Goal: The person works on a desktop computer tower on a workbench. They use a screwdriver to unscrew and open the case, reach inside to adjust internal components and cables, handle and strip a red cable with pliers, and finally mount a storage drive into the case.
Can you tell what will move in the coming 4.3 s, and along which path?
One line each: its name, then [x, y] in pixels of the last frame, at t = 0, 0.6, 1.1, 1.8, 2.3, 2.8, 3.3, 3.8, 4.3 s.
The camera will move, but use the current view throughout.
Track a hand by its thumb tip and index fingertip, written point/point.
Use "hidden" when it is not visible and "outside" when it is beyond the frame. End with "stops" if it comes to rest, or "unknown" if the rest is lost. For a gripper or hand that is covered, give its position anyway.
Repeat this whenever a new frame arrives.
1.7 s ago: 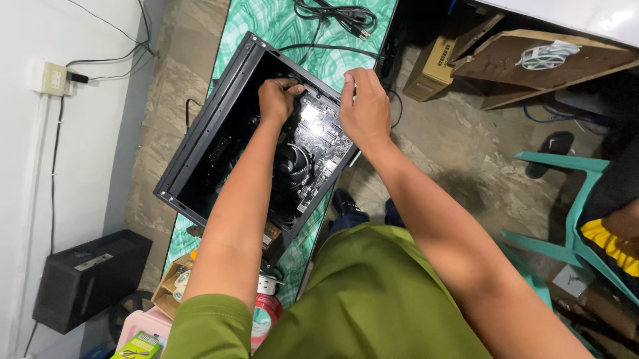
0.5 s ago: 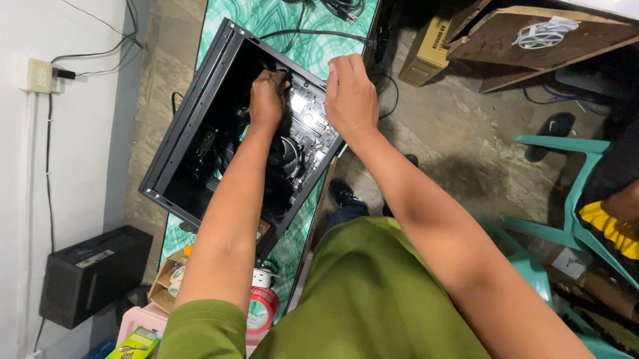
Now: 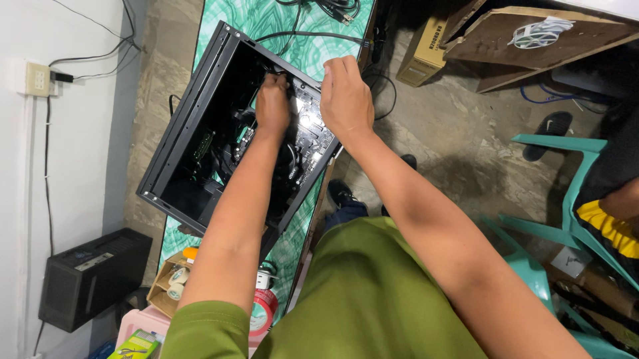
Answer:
left hand: [281, 88]/[284, 79] [285, 88]/[286, 76] [283, 83]/[283, 79] [280, 89]/[286, 80] [283, 86]/[288, 79] [284, 86]/[292, 77] [295, 87]/[289, 79] [283, 65]/[277, 66] [286, 73]/[275, 66]

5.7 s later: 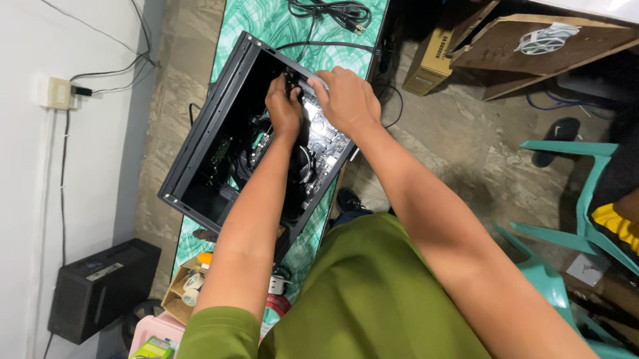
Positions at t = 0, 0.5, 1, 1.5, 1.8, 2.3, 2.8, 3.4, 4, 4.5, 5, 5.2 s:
left hand: [294, 90]/[287, 71] [294, 89]/[287, 74] [297, 90]/[296, 89] [299, 93]/[301, 92] [302, 92]/[302, 89] [292, 92]/[298, 87] [299, 93]/[302, 87] [297, 90]/[302, 85] [295, 84]/[295, 78] [302, 87]/[302, 86] stops

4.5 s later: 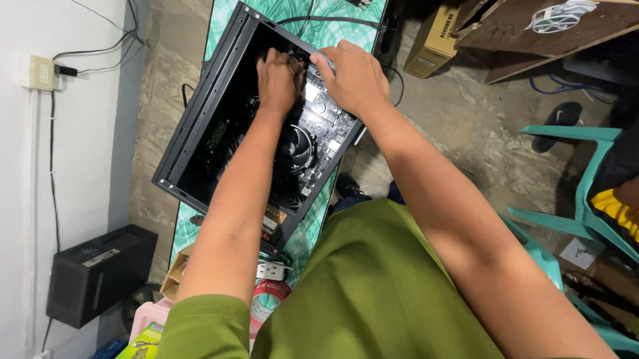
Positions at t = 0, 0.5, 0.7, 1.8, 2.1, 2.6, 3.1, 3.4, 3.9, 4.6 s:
black computer tower case: [262, 122] [259, 122] [260, 121] [259, 123] [258, 123] [259, 123] [259, 123] [259, 123] [267, 120] [277, 125]
left hand: [302, 68]/[302, 67] [297, 69]/[302, 68] [296, 69]/[299, 65] [298, 70]/[303, 65] [296, 68]/[301, 67] [296, 72]/[299, 62] [299, 71]/[303, 66] [301, 69]/[301, 67] [307, 74]/[306, 58] [287, 55]/[281, 51]
right hand: [315, 57]/[321, 56] [315, 59]/[321, 58] [315, 57]/[320, 56] [314, 58]/[319, 57] [315, 59]/[319, 58] [314, 57]/[319, 56] [314, 59]/[318, 56] [315, 59]/[318, 56] [320, 54]/[325, 51] [331, 46]/[339, 46]

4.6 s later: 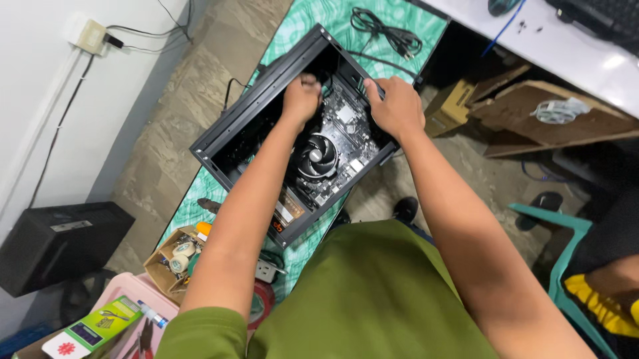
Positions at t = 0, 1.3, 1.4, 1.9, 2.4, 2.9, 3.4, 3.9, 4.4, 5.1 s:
black computer tower case: [300, 138] [295, 127] [296, 125] [308, 125] [296, 125] [277, 97] [260, 66] [271, 66] [250, 100] [227, 154]
left hand: [322, 83]/[318, 78] [283, 123]/[263, 113] [261, 154]/[234, 149] [274, 195]/[254, 204] [306, 171]/[289, 207] [284, 150]/[246, 180] [262, 134]/[197, 139] [255, 148]/[202, 145] [178, 160]/[149, 141] [128, 114]/[69, 132]
right hand: [368, 83]/[373, 86] [327, 64]/[324, 57] [328, 63]/[325, 57] [306, 51]/[297, 33] [261, 101]/[254, 70] [256, 50]/[254, 20] [298, 34]/[303, 5] [329, 93]/[351, 54] [322, 164]/[333, 123] [324, 172]/[313, 135]

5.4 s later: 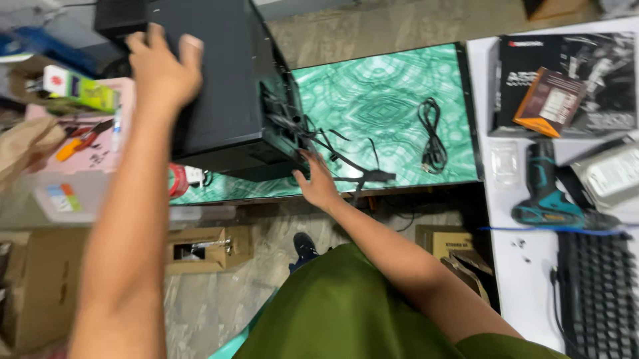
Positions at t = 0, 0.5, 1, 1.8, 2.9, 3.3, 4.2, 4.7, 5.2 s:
black computer tower case: [228, 90] [218, 81] [217, 79] [222, 84] [229, 89] stops
bundle of flat black power supply cables: [334, 155] [334, 155] [302, 144] [304, 142] [290, 127] [293, 132] [303, 137] [327, 134] [341, 134]
left hand: [197, 38]/[155, 18] [243, 116]/[213, 79] [241, 122]/[225, 89] [245, 110]/[237, 79] [273, 61]/[207, 15] [269, 60]/[211, 21] [265, 54]/[212, 17] stops
right hand: [294, 169]/[299, 147] [277, 167]/[281, 153] [305, 143]/[317, 126] [331, 194]/[300, 166] [290, 109]/[288, 101] [297, 117]/[300, 107] [323, 121]/[338, 98] [399, 119]/[410, 115] [436, 113]/[456, 103]

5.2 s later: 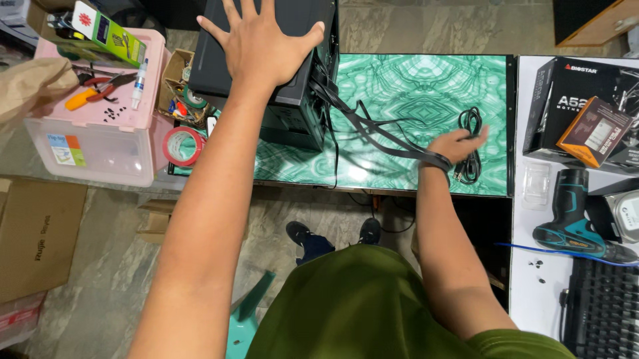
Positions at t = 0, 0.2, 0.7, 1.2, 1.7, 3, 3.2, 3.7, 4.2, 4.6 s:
black computer tower case: [268, 66] [267, 67] [270, 65] [268, 66] [268, 68] [292, 89] stops
bundle of flat black power supply cables: [371, 130] [363, 130] [347, 128] [349, 128] [355, 123] [359, 149] stops
short black SATA data cable: [407, 128] [421, 136] [330, 163] [424, 122] [406, 129] [298, 154] [293, 153] [294, 160] [273, 144] [289, 146]
left hand: [320, 31]/outside [319, 32]/outside [321, 34]/outside [322, 32]/outside [325, 30]/outside [288, 158]/[292, 155] [273, 146]/[283, 146] [282, 153]/[292, 160] [270, 130]/[276, 123] [269, 123]/[281, 126]
right hand: [470, 124]/[491, 117] [422, 118]/[452, 109] [334, 126]/[329, 124] [372, 132]/[382, 113] [377, 127]/[384, 125] [301, 152]/[300, 155] [291, 159]/[297, 150] [301, 165]/[306, 171] [271, 170]/[270, 164] [297, 149]/[297, 149]

